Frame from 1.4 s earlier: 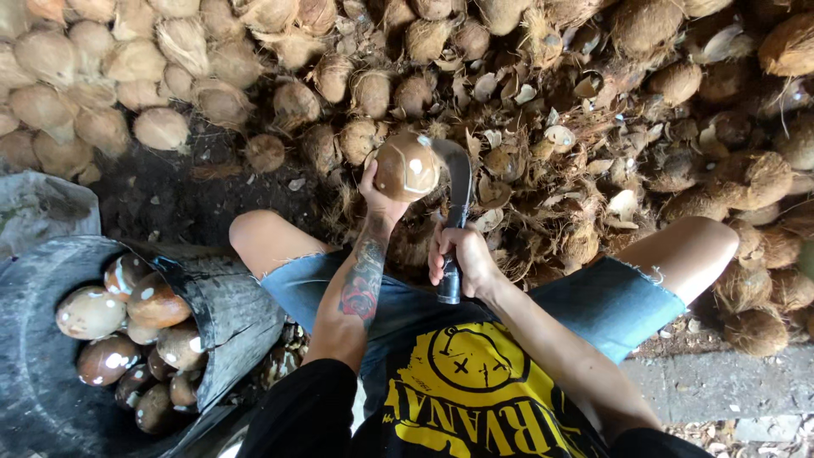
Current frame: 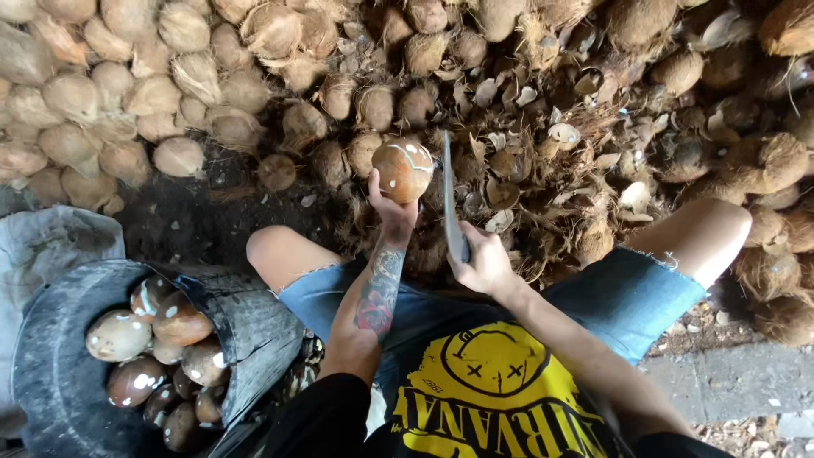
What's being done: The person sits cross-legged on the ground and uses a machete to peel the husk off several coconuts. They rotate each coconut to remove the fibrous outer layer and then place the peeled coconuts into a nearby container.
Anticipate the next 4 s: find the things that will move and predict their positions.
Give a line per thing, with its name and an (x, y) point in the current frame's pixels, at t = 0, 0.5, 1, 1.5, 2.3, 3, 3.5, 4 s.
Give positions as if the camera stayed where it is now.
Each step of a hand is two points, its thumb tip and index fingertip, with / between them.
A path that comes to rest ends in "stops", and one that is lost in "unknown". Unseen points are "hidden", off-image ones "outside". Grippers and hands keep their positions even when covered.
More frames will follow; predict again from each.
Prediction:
curved machete: (450, 210) (464, 198) (446, 214) (439, 216) (465, 220) (526, 221) (490, 204) (531, 209)
smooth brown coconut with white patches: (403, 170) (418, 173) (418, 168) (417, 176) (434, 193) (366, 175) (249, 292) (164, 376)
left hand: (372, 163)/(383, 158) (376, 157)/(395, 151) (401, 159)/(388, 165) (394, 154)/(394, 170) (419, 167)/(421, 176) (310, 187)/(342, 160) unknown
right hand: (449, 259)/(449, 241) (467, 254)/(473, 249) (474, 268)/(477, 246) (467, 261)/(468, 238) (495, 275)/(511, 270) (515, 247)/(516, 255) (517, 244)/(523, 242) (553, 238)/(555, 227)

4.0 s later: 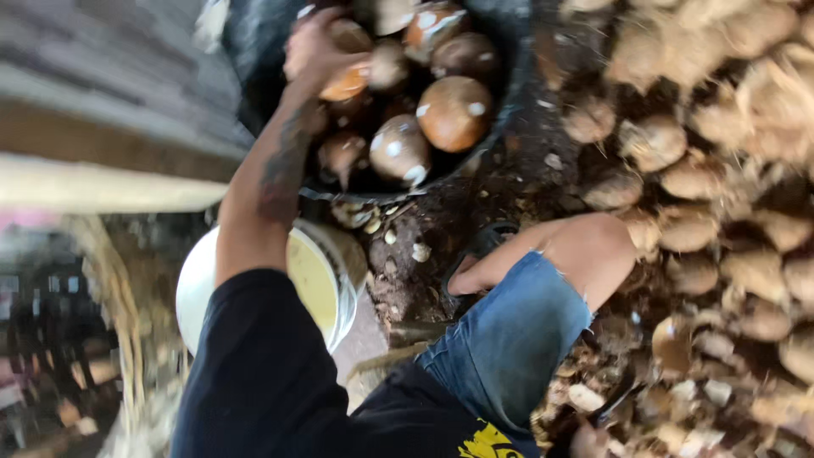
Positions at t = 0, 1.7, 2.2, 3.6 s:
curved machete: (613, 402) outside outside (620, 440)
smooth brown coconut with white patches: (338, 61) (305, 60) stops
hairy tan coconut: hidden (628, 219) (665, 333) (622, 340)
left hand: (374, 60)/(350, 11) (658, 224)/(600, 209) (696, 291)/(706, 327) (666, 344)/(645, 337)
right hand: (592, 432)/(600, 429) outside outside outside/(588, 455)

